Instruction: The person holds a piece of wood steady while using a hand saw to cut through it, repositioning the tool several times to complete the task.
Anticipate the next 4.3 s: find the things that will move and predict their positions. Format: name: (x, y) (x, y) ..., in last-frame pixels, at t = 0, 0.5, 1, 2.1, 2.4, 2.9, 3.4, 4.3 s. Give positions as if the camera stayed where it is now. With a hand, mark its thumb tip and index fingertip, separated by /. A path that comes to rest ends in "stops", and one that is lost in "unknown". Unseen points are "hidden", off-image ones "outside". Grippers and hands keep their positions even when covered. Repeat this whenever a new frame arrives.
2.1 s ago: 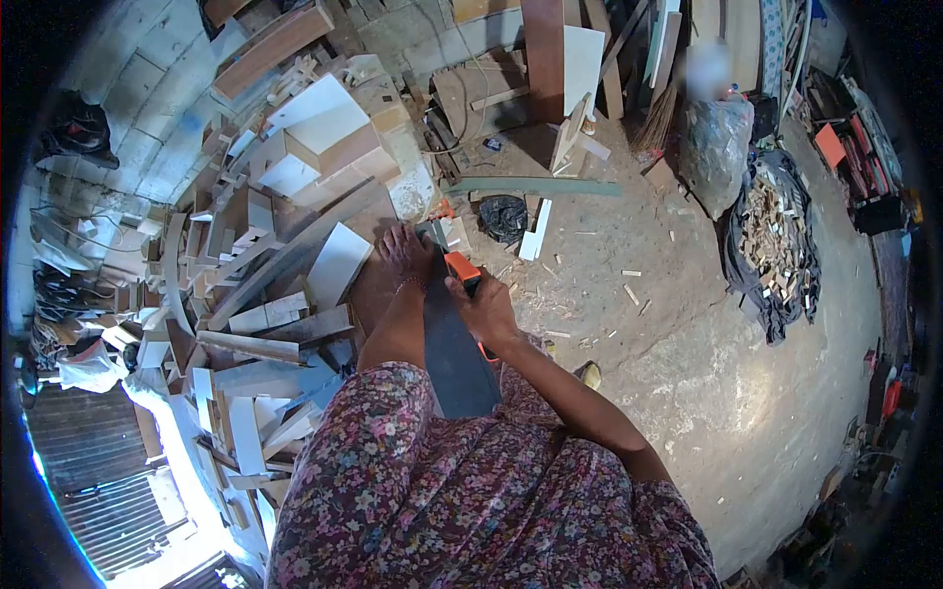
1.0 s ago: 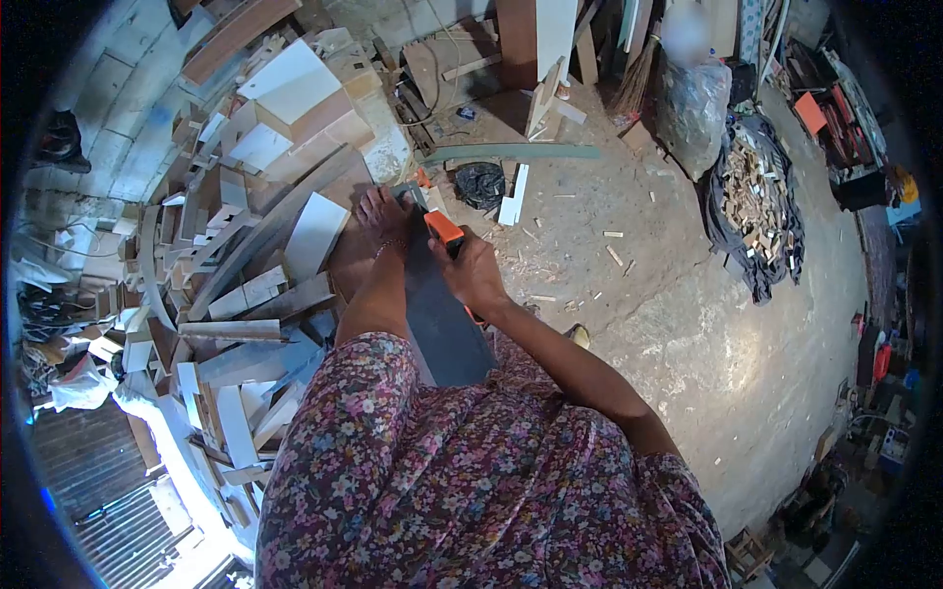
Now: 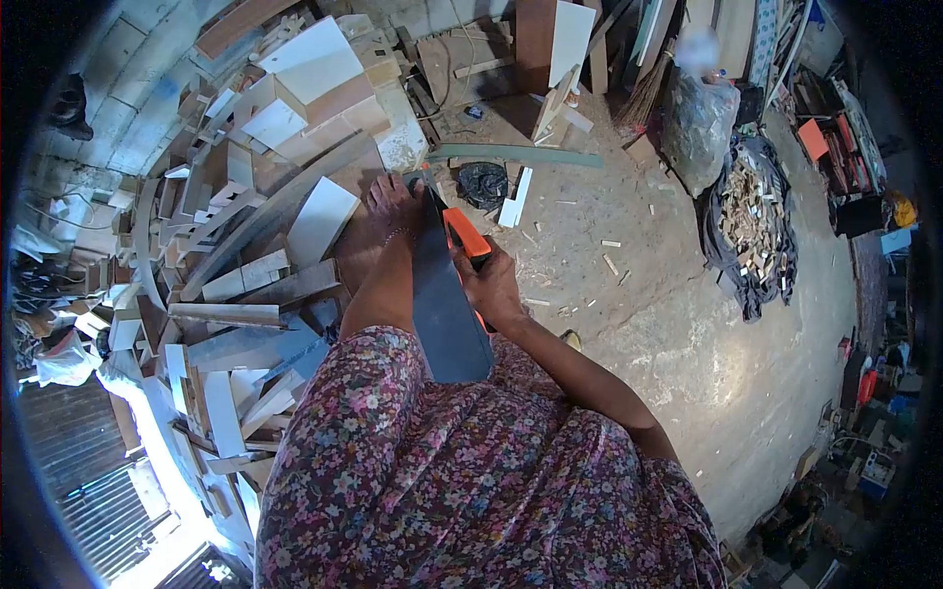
right hand: (455, 253)/(467, 252) (456, 250)/(470, 250) (455, 249)/(470, 247) (457, 236)/(474, 236) (459, 238)/(476, 232) (459, 238)/(476, 237) (464, 244)/(481, 239) (458, 245)/(473, 240)

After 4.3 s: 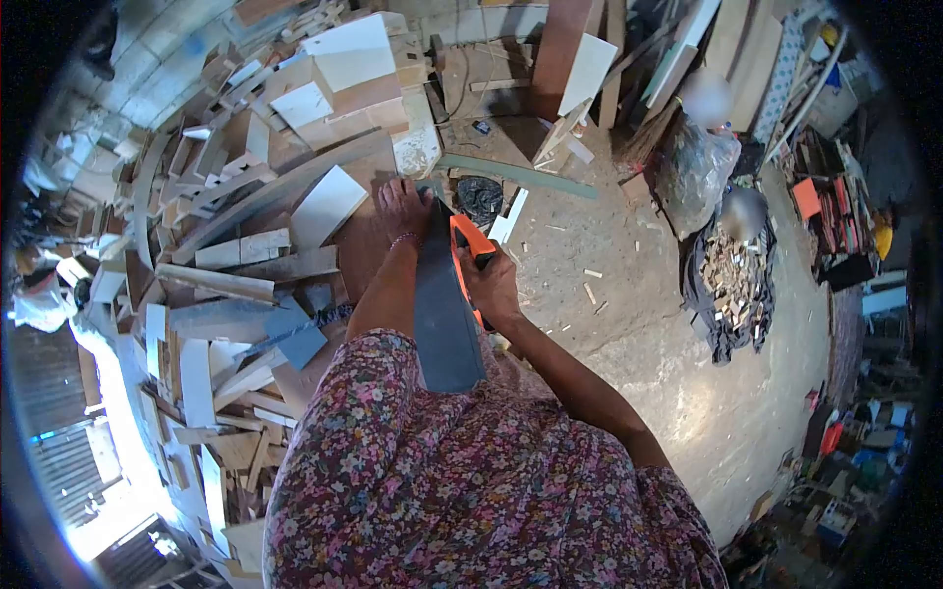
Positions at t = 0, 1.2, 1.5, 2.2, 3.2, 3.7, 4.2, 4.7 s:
right hand: (461, 251)/(475, 249) (463, 249)/(475, 249) (462, 248)/(473, 247) (472, 260)/(479, 259) (472, 250)/(478, 268) (463, 237)/(472, 243) (470, 259)/(476, 271) (458, 222)/(471, 233)

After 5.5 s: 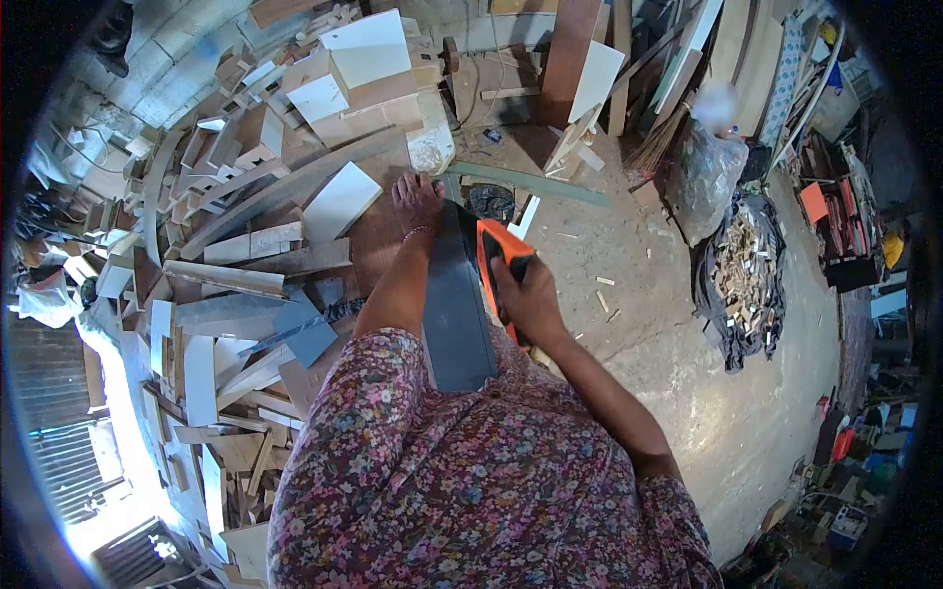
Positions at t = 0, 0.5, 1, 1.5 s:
hand saw with orange handle: (492, 243) (479, 234) (483, 227) (473, 217)
right hand: (493, 264)/(506, 267) (479, 257)/(489, 257) (483, 245)/(493, 242) (475, 225)/(482, 235)

